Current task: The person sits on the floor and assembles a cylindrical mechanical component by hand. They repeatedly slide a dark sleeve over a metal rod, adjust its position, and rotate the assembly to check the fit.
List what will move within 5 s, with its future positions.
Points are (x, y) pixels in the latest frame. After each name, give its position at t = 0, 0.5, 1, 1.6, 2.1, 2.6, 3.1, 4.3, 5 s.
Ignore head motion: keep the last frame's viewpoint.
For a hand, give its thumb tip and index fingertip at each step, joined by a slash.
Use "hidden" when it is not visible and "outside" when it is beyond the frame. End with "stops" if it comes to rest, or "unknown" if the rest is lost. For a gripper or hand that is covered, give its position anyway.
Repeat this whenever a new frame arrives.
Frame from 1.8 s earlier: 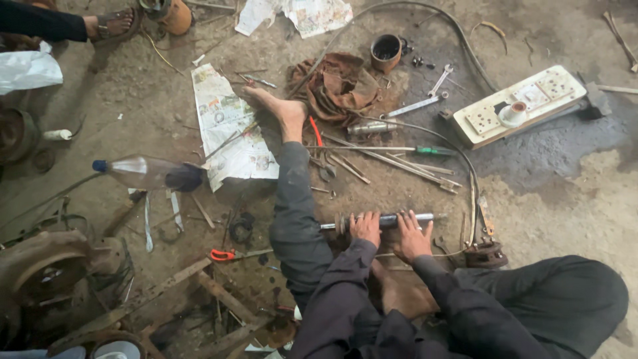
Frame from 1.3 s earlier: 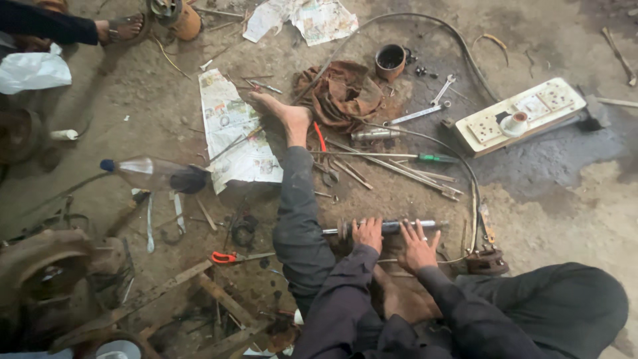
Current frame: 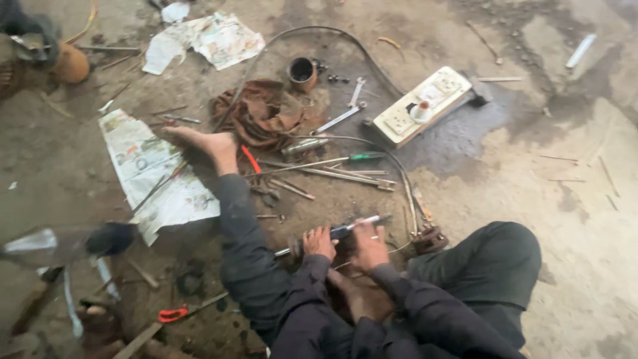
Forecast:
metal rotor shaft with dark body and rusty flange: (338, 232) (333, 234) (335, 239) (337, 239) (337, 239) (344, 235) (345, 232) (347, 227) (353, 229)
left hand: (337, 241)/(330, 226) (333, 245)/(326, 228) (331, 252)/(323, 230) (330, 253)/(324, 232) (331, 255)/(325, 232) (334, 229)/(333, 222) (331, 221)/(326, 212) (330, 217)/(325, 213) (334, 216)/(332, 216)
right hand: (355, 256)/(358, 219) (354, 256)/(360, 217) (355, 270)/(355, 231) (354, 271)/(355, 230) (361, 263)/(359, 227) (366, 257)/(371, 217) (364, 257)/(371, 218) (366, 250)/(371, 213) (375, 254)/(379, 215)

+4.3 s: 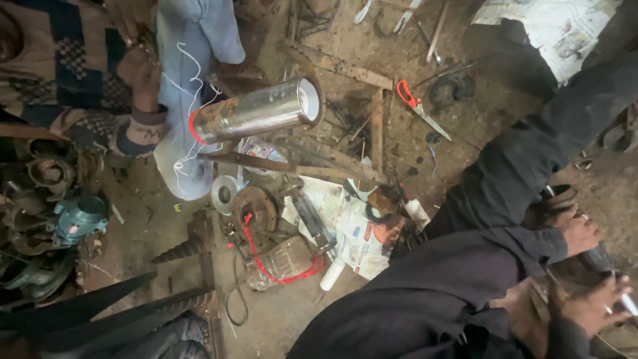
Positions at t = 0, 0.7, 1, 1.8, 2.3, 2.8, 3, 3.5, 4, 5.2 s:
metal rotor shaft with dark body and rusty flange: (592, 251) (592, 259) (591, 255) (596, 259) (593, 258) (591, 256) (594, 259) (579, 255) (558, 239) (548, 237)
left hand: (619, 233)/(621, 223) (623, 239)/(619, 234) (621, 233)/(620, 226) (620, 230)/(624, 220) (617, 232)/(619, 224) (619, 227)/(617, 223) (614, 231)/(615, 224) (584, 237)/(588, 233) (553, 223)/(562, 218) (527, 232)/(553, 221)
right hand: (553, 275)/(624, 275) (551, 286)/(625, 287) (560, 282)/outside (550, 277)/(622, 278) (564, 281)/(635, 284) (550, 275)/(627, 278) (559, 276)/(631, 277) (554, 283)/(634, 282) (519, 281)/(585, 270) (511, 272)/(575, 268)

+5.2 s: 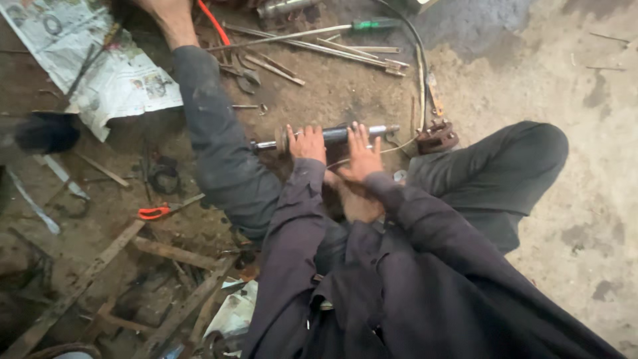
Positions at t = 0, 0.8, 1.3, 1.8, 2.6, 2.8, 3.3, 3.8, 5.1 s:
metal rotor shaft with dark body and rusty flange: (330, 137) (330, 136) (336, 121) (334, 115) (335, 114) (335, 115) (329, 115) (326, 119) (324, 125)
left hand: (324, 148)/(318, 128) (317, 134)/(317, 124) (325, 116)/(323, 113) (329, 113)/(328, 98) (327, 119)/(327, 97) (326, 121)/(326, 99) (326, 120)/(319, 99) (318, 128)/(312, 109) (316, 142)/(309, 117)
right hand: (352, 172)/(357, 129) (343, 166)/(355, 123) (367, 135)/(362, 113) (358, 119)/(359, 89) (356, 145)/(353, 99) (352, 140)/(354, 98) (358, 132)/(362, 91) (359, 139)/(357, 102) (349, 157)/(353, 113)

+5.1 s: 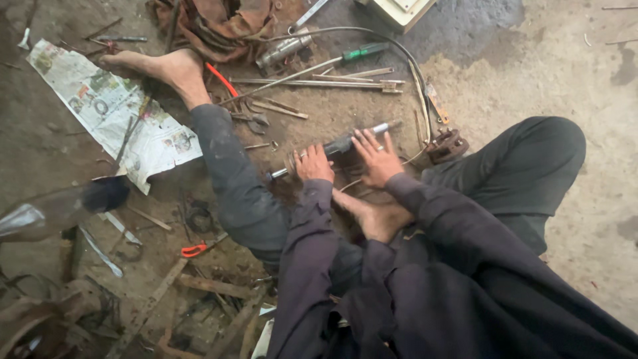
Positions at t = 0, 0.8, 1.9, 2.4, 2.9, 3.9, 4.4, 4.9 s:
left hand: (331, 166)/(320, 143) (334, 166)/(323, 144) (330, 153)/(319, 137) (332, 152)/(321, 138) (331, 153)/(321, 139) (331, 155)/(321, 139) stops
right hand: (365, 175)/(361, 133) (363, 175)/(370, 133) (362, 178)/(363, 135) (363, 169)/(370, 129) (371, 157)/(383, 120) (358, 175)/(362, 130) (358, 171)/(362, 131) (362, 173)/(369, 130)

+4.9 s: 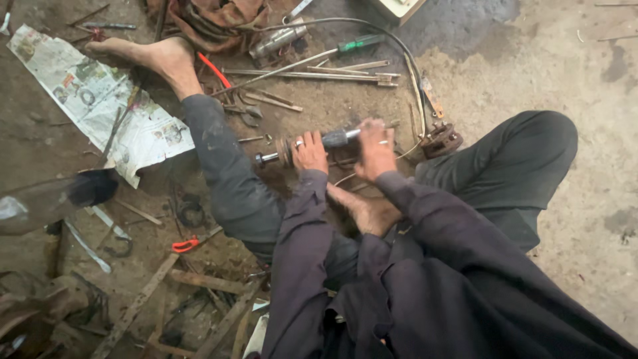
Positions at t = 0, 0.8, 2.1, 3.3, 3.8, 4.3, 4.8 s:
metal rotor shaft with dark body and rusty flange: (330, 141) (330, 141) (331, 143) (319, 143) stops
short dark metal sleeve: hidden hidden hidden (419, 95) (387, 99) (344, 104) (329, 139)
left hand: (330, 152)/(320, 135) (328, 153)/(318, 136) (327, 153)/(321, 136) (148, 75)/(128, 57) unknown
right hand: (357, 168)/(364, 124) (366, 170)/(363, 128) (358, 176)/(363, 132) (423, 84)/(415, 66) unknown

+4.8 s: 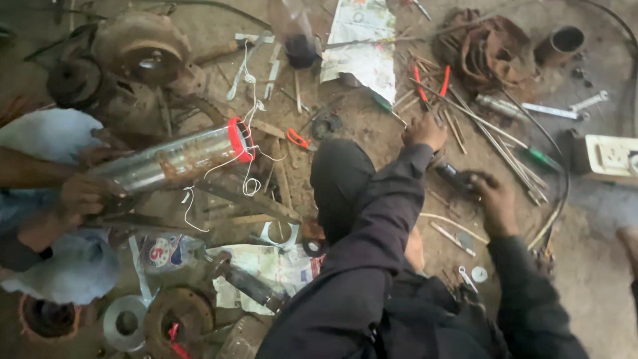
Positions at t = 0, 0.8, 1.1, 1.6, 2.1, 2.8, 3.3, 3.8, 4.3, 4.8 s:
metal rotor shaft with dark body and rusty flange: (455, 177) (449, 191) (452, 194) (445, 196) (440, 195) (453, 194) (440, 193) (444, 199) (453, 202) (466, 219)
short dark metal sleeve: (474, 183) (489, 227) (489, 220) (513, 256) (496, 263) (400, 268) (435, 222) (495, 234) (488, 229) (480, 224)
left hand: (452, 120)/(432, 101) (435, 139)/(418, 139) (428, 145)/(408, 141) (412, 161)/(392, 158) (405, 160)/(389, 155) (422, 161)/(402, 146) (401, 163)/(384, 154) (412, 162)/(404, 169) (411, 175)/(404, 188) (422, 198)/(416, 209)
right hand: (473, 177)/(469, 170) (499, 208)/(490, 209) (494, 199)/(486, 197) (521, 251)/(522, 250) (494, 276)/(491, 270) (403, 269)/(407, 264) (442, 232)/(447, 226) (496, 232)/(501, 232) (484, 213)/(491, 204) (471, 234)/(485, 218)

